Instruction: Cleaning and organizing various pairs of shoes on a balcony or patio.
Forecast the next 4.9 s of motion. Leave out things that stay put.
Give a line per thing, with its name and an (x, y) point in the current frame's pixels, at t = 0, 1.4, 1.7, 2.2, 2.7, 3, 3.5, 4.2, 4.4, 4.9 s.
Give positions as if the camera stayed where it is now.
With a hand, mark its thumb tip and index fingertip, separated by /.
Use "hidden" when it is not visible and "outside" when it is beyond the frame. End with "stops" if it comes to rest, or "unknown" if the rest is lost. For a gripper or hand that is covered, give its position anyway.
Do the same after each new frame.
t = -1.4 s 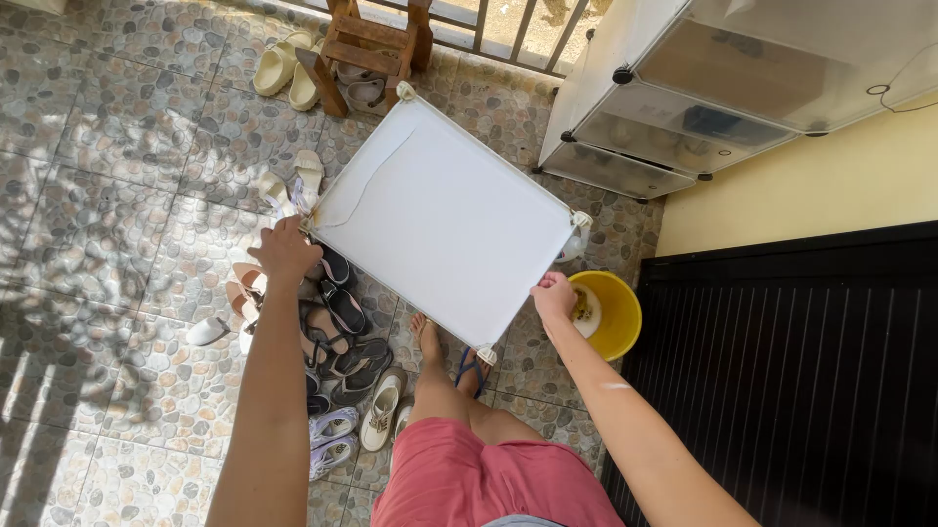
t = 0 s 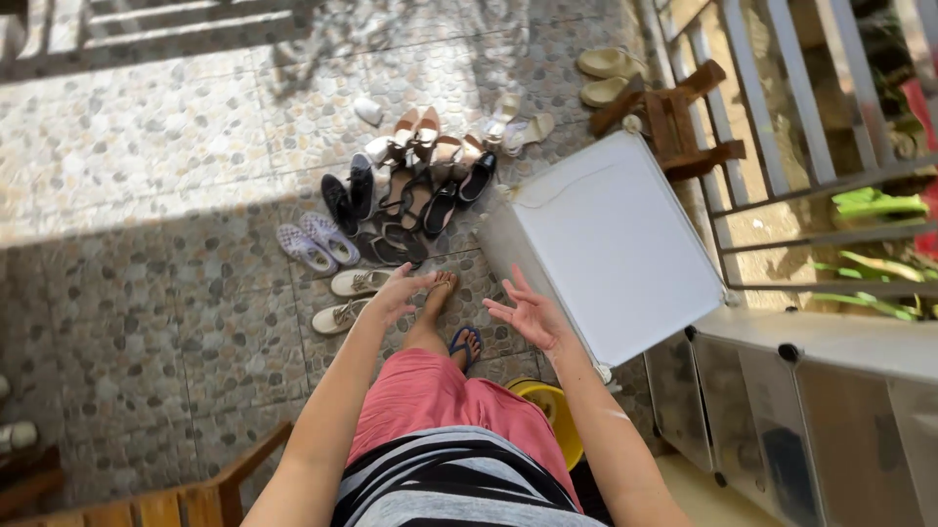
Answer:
pink cloth: hidden outside outside outside (145, 402) (206, 380) (281, 350) (299, 389) (297, 385) (336, 377)
left hand: (432, 276)/(410, 265) outside outside outside/(79, 522) (196, 412)/(189, 403) (249, 365)/(250, 345) (259, 327)/(264, 311) (262, 380)/(292, 347) (290, 363)/(316, 351) (310, 361)/(342, 374)
right hand: (512, 294)/(507, 265) outside outside (104, 481)/(76, 460) (241, 365)/(227, 354) (232, 377)/(225, 348) (352, 355)/(350, 339) (369, 388)/(377, 385) (406, 389)/(417, 386) (379, 384)/(359, 364)

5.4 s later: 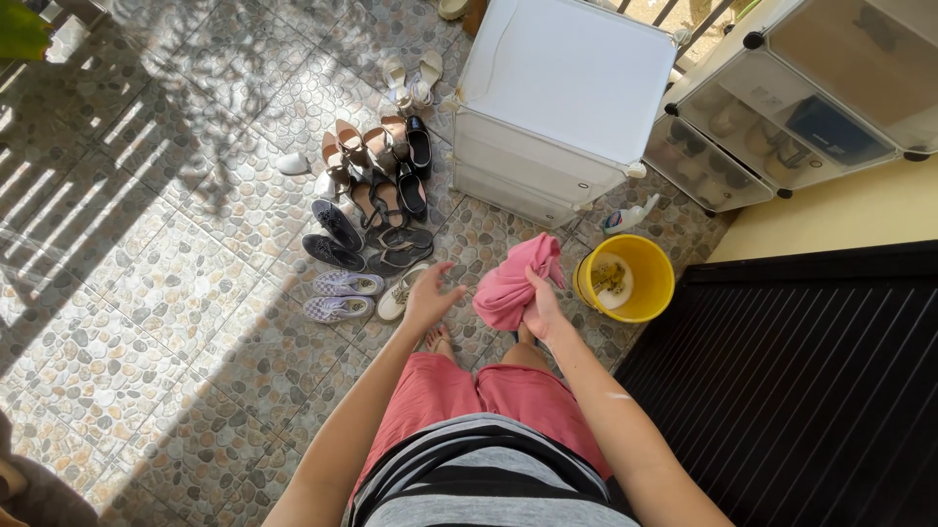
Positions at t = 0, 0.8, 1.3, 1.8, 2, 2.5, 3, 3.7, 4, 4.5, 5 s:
pink cloth: (513, 283) (507, 241) (498, 236) (503, 199) (486, 202) (459, 218) (462, 226) (405, 296) (414, 316) stops
cream lace-up shoe: (410, 325) (410, 325) (410, 325) (410, 325) (410, 325) (410, 325) (438, 291) (426, 314) (434, 322) (424, 342) (419, 337)
left hand: (464, 291)/(449, 262) (506, 255)/(493, 242) (498, 239)/(489, 227) (505, 211)/(498, 187) (466, 196)/(457, 198) (446, 188)/(443, 175) (459, 265)/(456, 262) (457, 322)/(450, 332) (436, 323)/(442, 333) stops
right hand: (529, 264)/(513, 263) (579, 231)/(590, 219) (558, 222)/(560, 221) (514, 201)/(513, 192) (506, 180)/(504, 177) (483, 213)/(481, 208) (462, 199)/(449, 207) (403, 288)/(399, 288) (427, 307)/(418, 313) (426, 315)/(415, 321) (422, 298)/(414, 300)

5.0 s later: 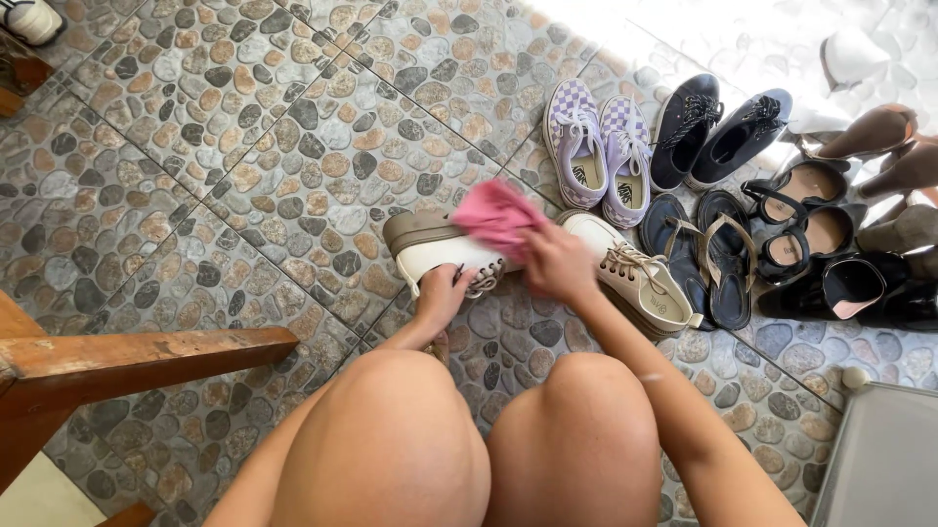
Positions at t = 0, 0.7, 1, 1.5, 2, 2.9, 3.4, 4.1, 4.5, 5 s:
pink cloth: (498, 217) (511, 231) (547, 221) (502, 217) (508, 242) (553, 226) (504, 256) (489, 239) (492, 231) (510, 209)
cream lace-up shoe: (447, 252) (438, 249) (462, 245) (441, 263) (460, 274) (477, 254) (457, 288) (447, 267) (440, 255) (457, 255)
left hand: (474, 267)/(459, 278) (474, 273)/(457, 284) (472, 258)/(456, 273) (462, 251)/(456, 274) (450, 259)/(454, 262) (424, 247)/(454, 264) (466, 252)/(463, 259) (460, 238)/(455, 226) (468, 252)/(456, 254) (476, 270)/(463, 274)
right hand: (529, 248)/(525, 230) (472, 245)/(468, 218) (532, 234)/(525, 213) (497, 225)/(504, 197) (495, 257)/(490, 245) (563, 196)/(567, 198) (494, 254)/(501, 228) (484, 204)/(496, 183) (481, 207)/(488, 194) (496, 239)/(499, 223)

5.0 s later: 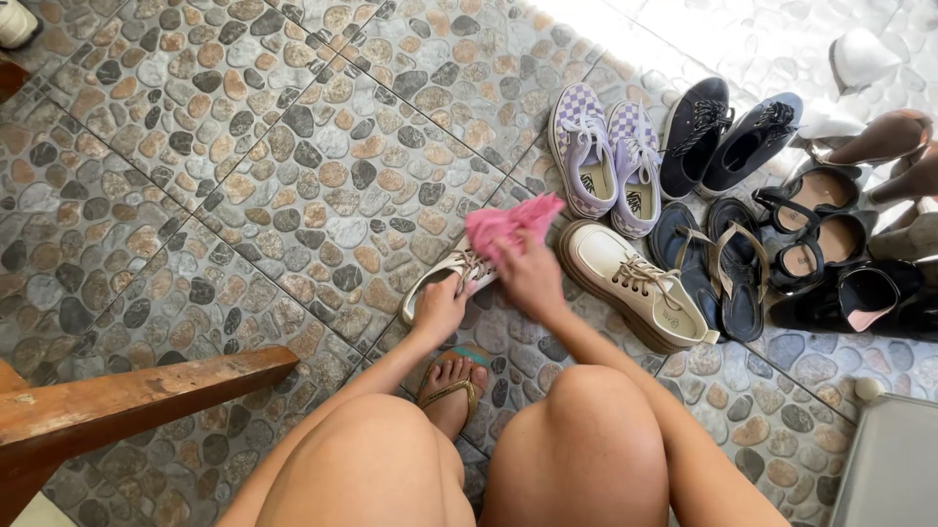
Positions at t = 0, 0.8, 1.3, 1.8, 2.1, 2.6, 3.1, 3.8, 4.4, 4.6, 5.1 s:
pink cloth: (509, 227) (475, 279) (519, 312) (591, 276) (554, 219) (576, 248) (524, 216) (536, 263) (549, 193) (523, 246) (498, 226)
cream lace-up shoe: (457, 277) (464, 238) (501, 242) (502, 241) (520, 214) (530, 198) (514, 167) (498, 179) (515, 147) (515, 167) (505, 214)
left hand: (474, 288)/(460, 292) (445, 241)/(449, 250) (493, 277)/(486, 294) (489, 275)/(490, 265) (528, 210)/(532, 214) (513, 146)/(531, 150) (488, 146)/(511, 151) (469, 140)/(472, 148) (501, 136)/(506, 141) (497, 130)/(497, 139) (467, 280)/(462, 279)
right hand: (495, 257)/(498, 240) (471, 282)/(475, 268) (497, 264)/(501, 230) (571, 226)/(558, 215) (529, 221)/(542, 220) (534, 256)/(543, 235) (497, 221)/(508, 197) (556, 237)/(564, 227) (513, 209)/(536, 199) (499, 261)/(508, 250) (486, 243)/(486, 223)

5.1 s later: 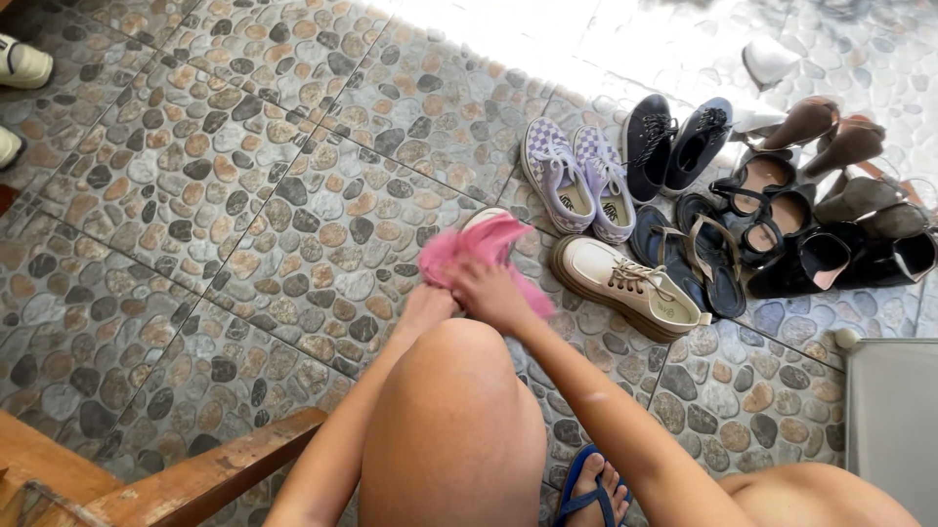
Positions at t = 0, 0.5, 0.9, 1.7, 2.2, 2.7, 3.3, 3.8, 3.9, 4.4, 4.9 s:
pink cloth: (476, 256) (492, 227) (521, 219) (662, 227) outside outside (801, 498) (787, 416) (794, 435) (694, 453) (716, 439)
cream lace-up shoe: (476, 242) (468, 282) (460, 282) (536, 222) (712, 371) (707, 462) (598, 415) (677, 389) (681, 385) (763, 388) (799, 417)
translucent cabinet door with ring handle: hidden hidden hidden outside outside outside (910, 393) (862, 342) stops
left hand: (453, 311)/(448, 312) (464, 284)/(470, 289) (488, 287)/(477, 296) (531, 222)/(517, 223) (720, 335)/(712, 336) (702, 437)/(691, 425) (603, 392)/(587, 387) (695, 382)/(680, 379) (709, 388)/(695, 384) (742, 372)/(740, 374) (729, 444)/(742, 407)
right hand: (468, 275)/(464, 255) (485, 234)/(486, 222) (507, 234)/(512, 225) (637, 226)/(649, 219) (828, 516)/(855, 522) outside (775, 462)/(773, 388) (778, 407)/(781, 405) (771, 395)/(776, 394) (724, 460)/(728, 451) (797, 498)/(774, 466)

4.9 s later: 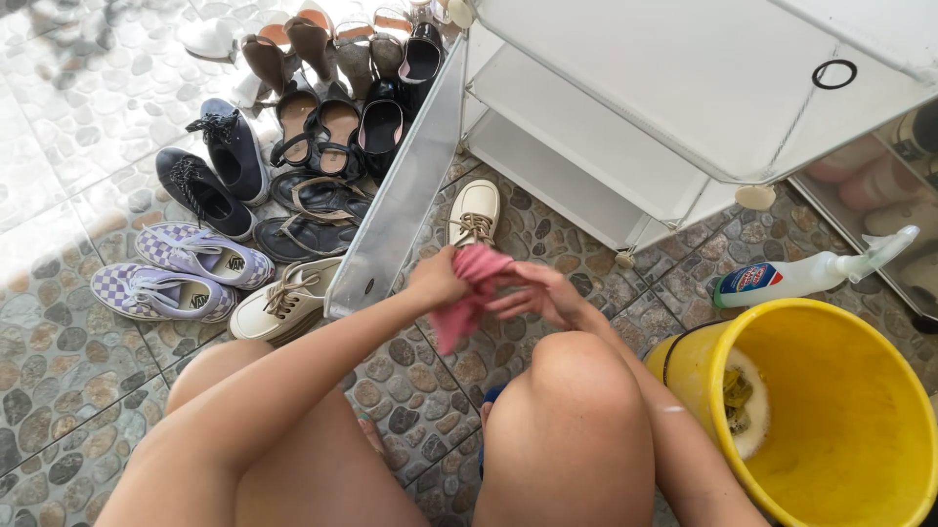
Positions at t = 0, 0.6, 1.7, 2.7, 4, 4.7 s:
pink cloth: (466, 293) (447, 341) (485, 261) (484, 261) (422, 358) (249, 339)
cream lace-up shoe: (473, 222) (487, 233) (491, 151) (494, 143) (484, 124) hidden
cream lace-up shoe: (286, 302) (286, 302) (286, 302) (286, 302) (315, 281) (286, 368)
left hand: (470, 289)/(454, 255) (472, 322)/(462, 297) (487, 263)/(455, 243) (491, 261)/(456, 245) (298, 292)/(301, 277) (289, 413)/(292, 413)
right hand: (519, 269)/(498, 265) (494, 296)/(498, 276) (495, 148)/(507, 142) (501, 147)/(513, 140) (385, 365)/(394, 345) (209, 322)/(212, 300)

